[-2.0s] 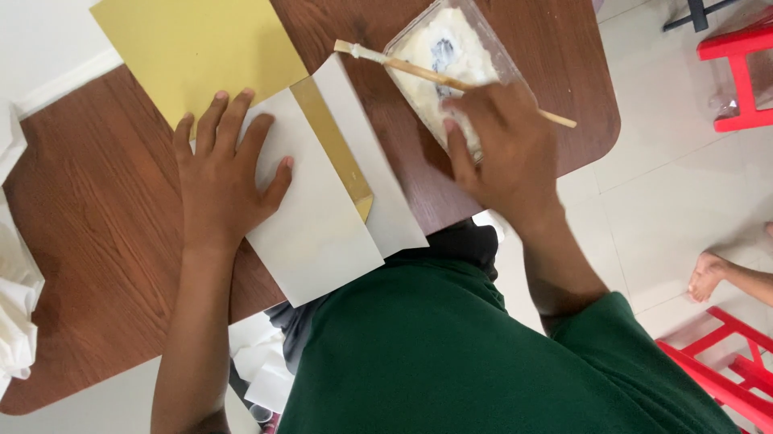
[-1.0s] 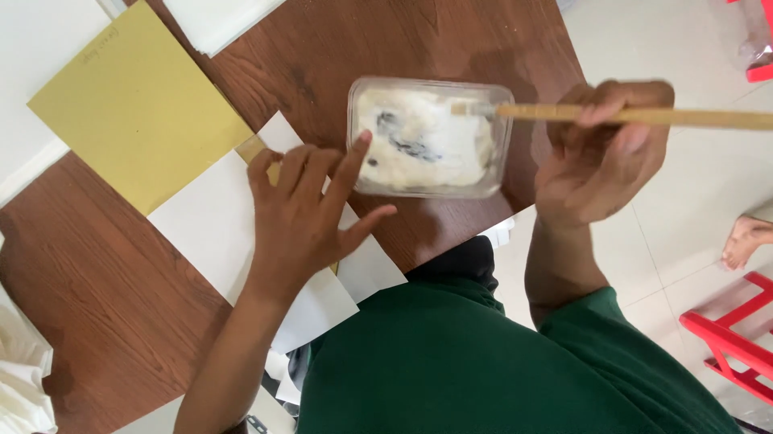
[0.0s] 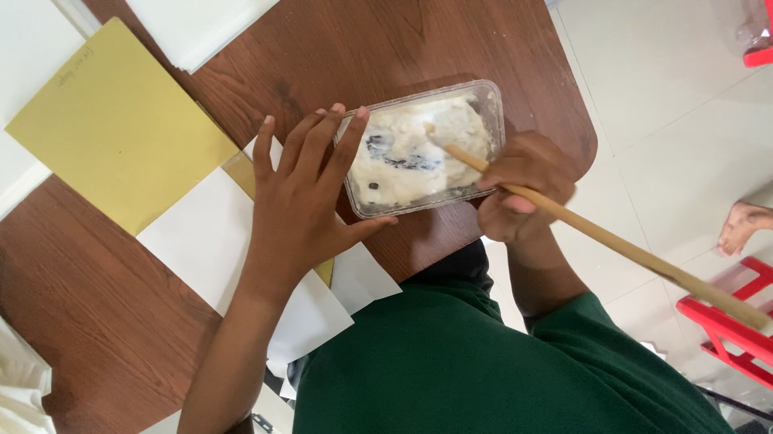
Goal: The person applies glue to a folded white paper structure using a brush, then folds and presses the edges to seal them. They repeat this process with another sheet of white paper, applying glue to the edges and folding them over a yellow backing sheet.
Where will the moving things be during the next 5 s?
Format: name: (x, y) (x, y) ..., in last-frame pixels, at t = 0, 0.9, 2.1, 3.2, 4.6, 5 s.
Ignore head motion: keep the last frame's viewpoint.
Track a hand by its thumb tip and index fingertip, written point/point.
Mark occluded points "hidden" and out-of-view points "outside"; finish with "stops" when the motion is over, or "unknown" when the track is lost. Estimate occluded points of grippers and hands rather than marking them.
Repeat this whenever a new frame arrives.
wooden glue brush: (565, 215) (589, 154) (362, 329) (346, 292) (311, 199) (331, 313)
clear plastic tub of glue: (422, 148) (424, 142) (417, 132) stops
left hand: (407, 214)/(361, 113) (404, 214)/(345, 109) (303, 284)/(229, 230) stops
right hand: (530, 208)/(487, 179) (628, 170)/(559, 158) (322, 332)/(324, 296) (289, 295)/(318, 256) (252, 214)/(275, 205) (286, 306)/(290, 275)

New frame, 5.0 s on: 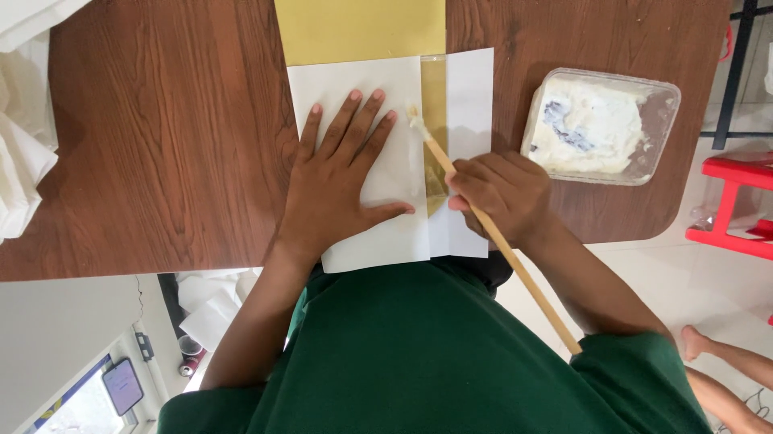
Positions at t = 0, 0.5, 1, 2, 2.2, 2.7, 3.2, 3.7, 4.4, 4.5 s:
wooden glue brush: (493, 231) (554, 89) (521, 180) (557, 52) (549, 98) (530, 176) (704, 179) (700, 191) (702, 187) (702, 180)
left hand: (419, 204)/(393, 111) (421, 206)/(394, 112) (420, 206)/(393, 112) (414, 212)/(389, 94) (412, 213)/(389, 92) (414, 211)/(390, 93) (448, 167)/(403, 99) (540, 187)/(582, 84) (529, 187)/(585, 75) (529, 188)/(584, 75)
right hand: (452, 206)/(457, 182) (503, 102)/(485, 113) (476, 146)/(469, 138) (502, 61)/(491, 70) (496, 76)/(473, 87) (487, 157)/(473, 148) (753, 195)/(701, 178) (700, 178)/(657, 172) (702, 174)/(662, 174) (706, 172)/(658, 171)

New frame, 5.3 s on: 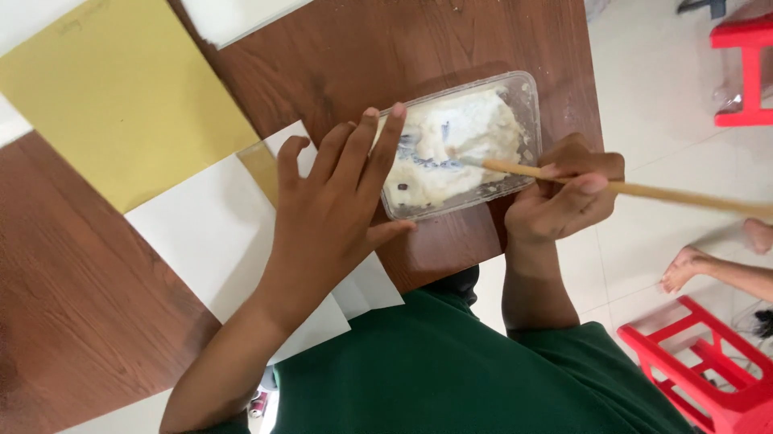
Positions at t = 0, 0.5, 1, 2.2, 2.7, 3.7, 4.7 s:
wooden glue brush: (592, 183) (560, 193) (361, 244) (309, 145) (360, 232) (328, 265) (362, 317)
left hand: (411, 226)/(396, 112) (276, 259)/(220, 211) (279, 276)/(216, 215) (284, 280)/(217, 211) (285, 278)/(215, 209) (299, 281)/(207, 203) (306, 298)/(203, 206)
right hand: (598, 181)/(561, 175) (609, 210)/(579, 194) (295, 237)/(296, 215) (251, 174)/(272, 170) (279, 226)/(339, 215) (263, 255)/(280, 229) (287, 304)/(312, 290)

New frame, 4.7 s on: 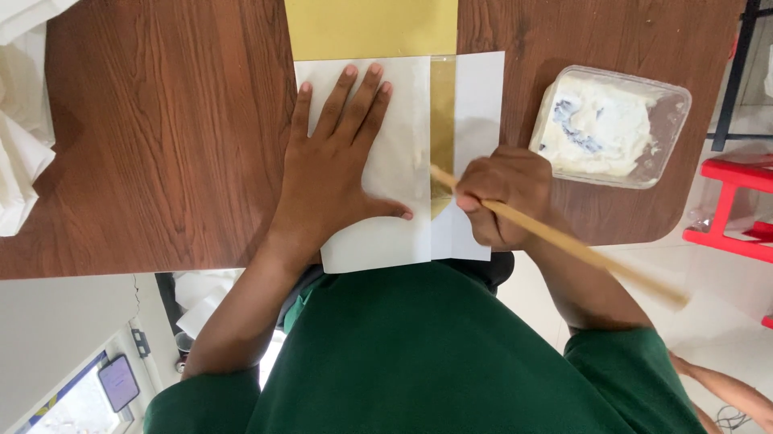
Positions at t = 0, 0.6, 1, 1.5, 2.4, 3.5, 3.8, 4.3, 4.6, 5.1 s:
wooden glue brush: (531, 225) (526, 210) (538, 250) (549, 148) outside (707, 283) (723, 250) (742, 218) (717, 249) (738, 219)
clear plastic tub of glue: (610, 127) (610, 127) (610, 127) (610, 127) (610, 127) (606, 145) (610, 138) (611, 131) (615, 128) (619, 130)
left hand: (415, 216)/(387, 83) (415, 217)/(386, 84) (416, 217)/(387, 84) (418, 215)/(386, 84) (520, 178)/(528, 86) (570, 188)/(620, 125) (578, 181)/(624, 113) (577, 178)/(636, 99) stops
right hand: (464, 192)/(465, 196) (466, 208)/(471, 217) (477, 222)/(469, 217) (480, 165)/(476, 171) (737, 216)/(696, 210) (688, 228)/(646, 221) (701, 225)/(652, 216) (714, 199)/(678, 192) (680, 202)/(641, 198) (710, 190)/(673, 187)

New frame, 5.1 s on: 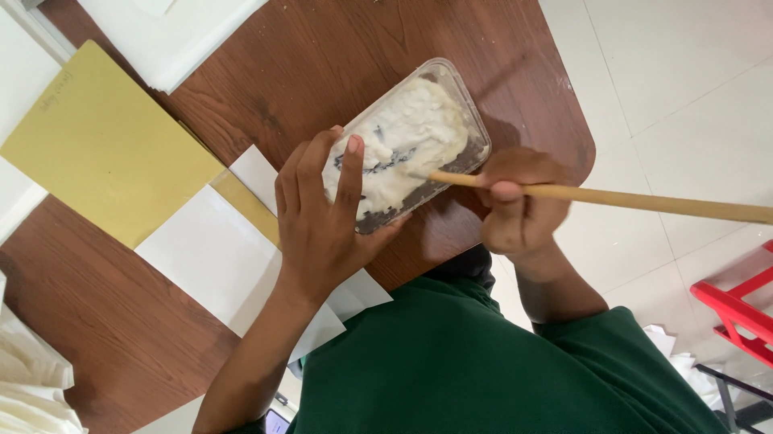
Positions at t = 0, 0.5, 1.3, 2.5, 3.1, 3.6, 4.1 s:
wooden glue brush: (562, 193) (565, 152) (434, 313) (402, 344) (371, 309) (360, 301) (386, 332)
left hand: (417, 199)/(358, 143) (418, 199)/(354, 132) (275, 309)/(238, 288) (286, 303)/(231, 273) (287, 304)/(228, 275) (290, 302)/(229, 273) (295, 306)/(230, 273)
right hand: (504, 181)/(484, 180) (537, 153)/(501, 163) (417, 320)/(407, 295) (349, 356)/(359, 332) (330, 345)/(353, 325) (319, 326)/(340, 314) (336, 332)/(345, 308)

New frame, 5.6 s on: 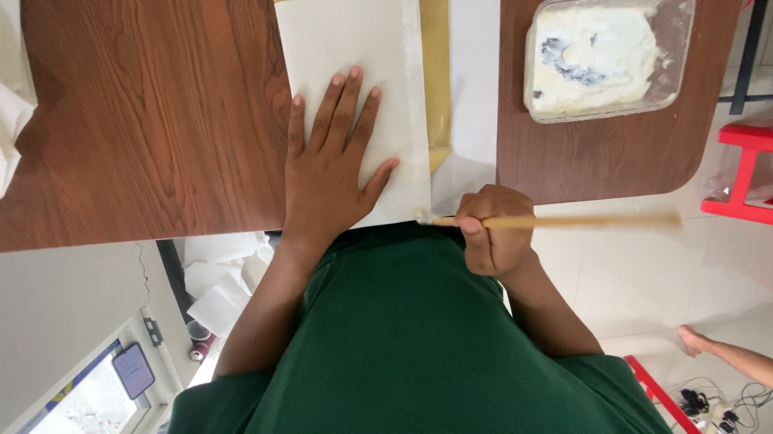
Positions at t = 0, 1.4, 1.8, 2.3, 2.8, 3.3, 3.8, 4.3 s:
wooden glue brush: (531, 222) (637, 174) (587, 163) (654, 80) (622, 49) stops
folded white paper sheet: (394, 108) (394, 108) (394, 108) (394, 108) (394, 108) (394, 108) (398, 110) (384, 123)
left hand: (399, 153)/(378, 89) (400, 158)/(393, 106) (530, 125)/(557, 117) (574, 4)/(577, 20) outside (466, 16)/outside (384, 123)/(375, 44) (391, 69)/(392, 17)
right hand: (467, 217)/(463, 226) (618, 157)/(613, 161) (555, 143)/(567, 142) (718, 106)/(728, 119) (682, 94)/(690, 113) (753, 145)/(730, 160) (502, 158)/(505, 135) (462, 111)/(476, 113)

